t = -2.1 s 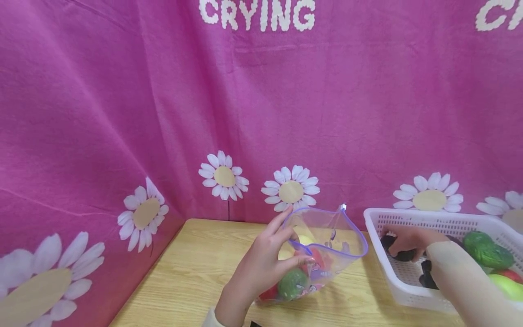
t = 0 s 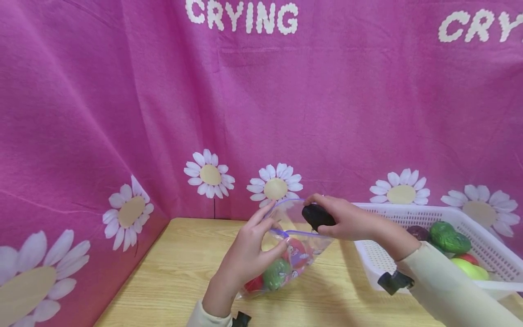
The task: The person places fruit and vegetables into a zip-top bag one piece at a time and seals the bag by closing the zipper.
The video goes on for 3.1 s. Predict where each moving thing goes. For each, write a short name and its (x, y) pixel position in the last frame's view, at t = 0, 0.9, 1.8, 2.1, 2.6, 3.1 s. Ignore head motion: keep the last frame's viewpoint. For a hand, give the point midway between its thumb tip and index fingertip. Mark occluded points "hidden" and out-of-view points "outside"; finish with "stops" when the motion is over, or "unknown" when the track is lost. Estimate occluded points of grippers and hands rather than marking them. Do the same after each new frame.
clear zip-top bag with purple zipper: (291, 249) (291, 249) (285, 241) (290, 243) (299, 253) (295, 261)
black avocado: (318, 217) (309, 245) (297, 251) (304, 251) (314, 252) (314, 256)
left hand: (286, 235) (285, 234) (280, 231) (276, 230) (276, 233) (272, 235)
right hand: (312, 217) (315, 220) (311, 205) (309, 196) (305, 195) (300, 214)

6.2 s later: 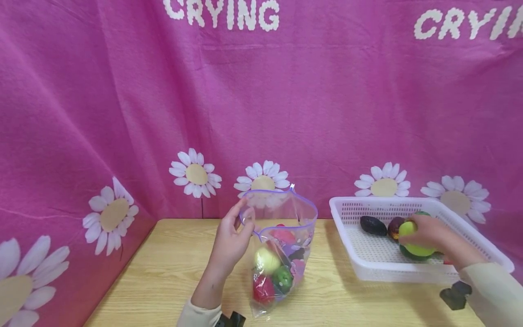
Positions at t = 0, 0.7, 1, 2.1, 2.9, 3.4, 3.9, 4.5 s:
clear zip-top bag with purple zipper: (279, 250) (279, 250) (277, 251) (277, 252) (274, 247) (275, 247) (269, 246) (269, 256)
yellow-green pear: (415, 239) (342, 189) (306, 196) (289, 240) (284, 243) (282, 243) (273, 242) (271, 254)
left hand: (254, 206) (253, 208) (254, 208) (254, 207) (256, 224) (261, 225) (248, 208) (245, 209)
right hand: (399, 231) (332, 190) (298, 195) (297, 223) (299, 214) (304, 207) (290, 194) (291, 207)

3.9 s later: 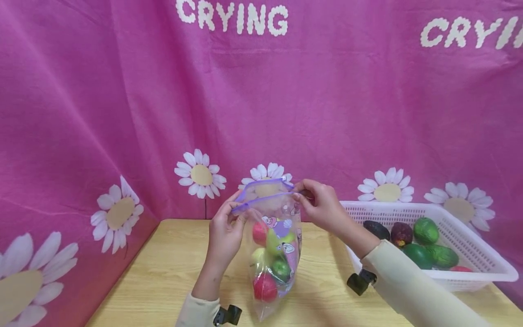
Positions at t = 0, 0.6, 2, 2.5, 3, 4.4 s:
clear zip-top bag with purple zipper: (274, 247) (274, 258) (271, 246) (273, 246) (273, 246) (272, 251)
yellow-green pear: (279, 243) (276, 255) (275, 247) (277, 248) (277, 248) (276, 253)
wrinkled green fruit: (442, 256) (442, 256) (442, 256) (422, 251) (410, 249) (288, 196)
right hand: (295, 196) (296, 209) unknown

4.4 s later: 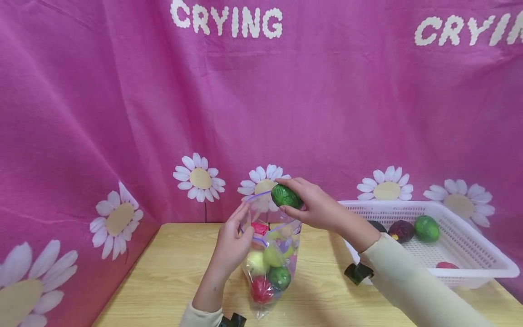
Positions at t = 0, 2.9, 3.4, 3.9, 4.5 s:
wrinkled green fruit: (286, 197) (282, 224) stops
small red fruit: (446, 266) (419, 252) (376, 227) (320, 197) (285, 212)
right hand: (282, 193) (405, 251) (363, 228) (314, 195) (288, 204)

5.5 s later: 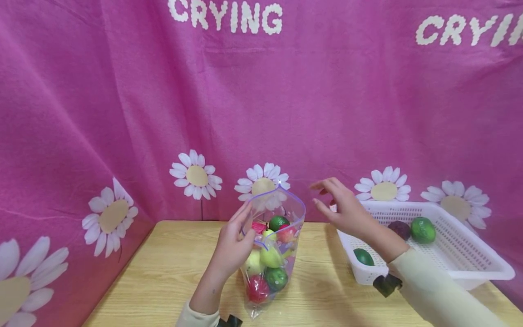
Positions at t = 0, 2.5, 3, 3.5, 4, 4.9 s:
round wrinkled green fruit: (422, 230) (404, 192) (320, 187) (288, 198) (262, 239) (263, 250)
right hand: (315, 194) (388, 191) (310, 185) (280, 194) (276, 200) (268, 230)

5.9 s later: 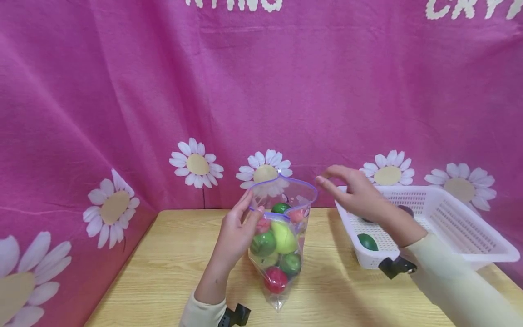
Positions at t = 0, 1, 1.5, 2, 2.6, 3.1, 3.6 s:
yellow-green pear: (284, 237) (285, 242) (285, 241) (285, 242) (285, 241) (285, 242) (287, 251)
dark purple fruit with yellow tip: (405, 213) hidden hidden hidden (315, 184) (290, 194) (278, 235)

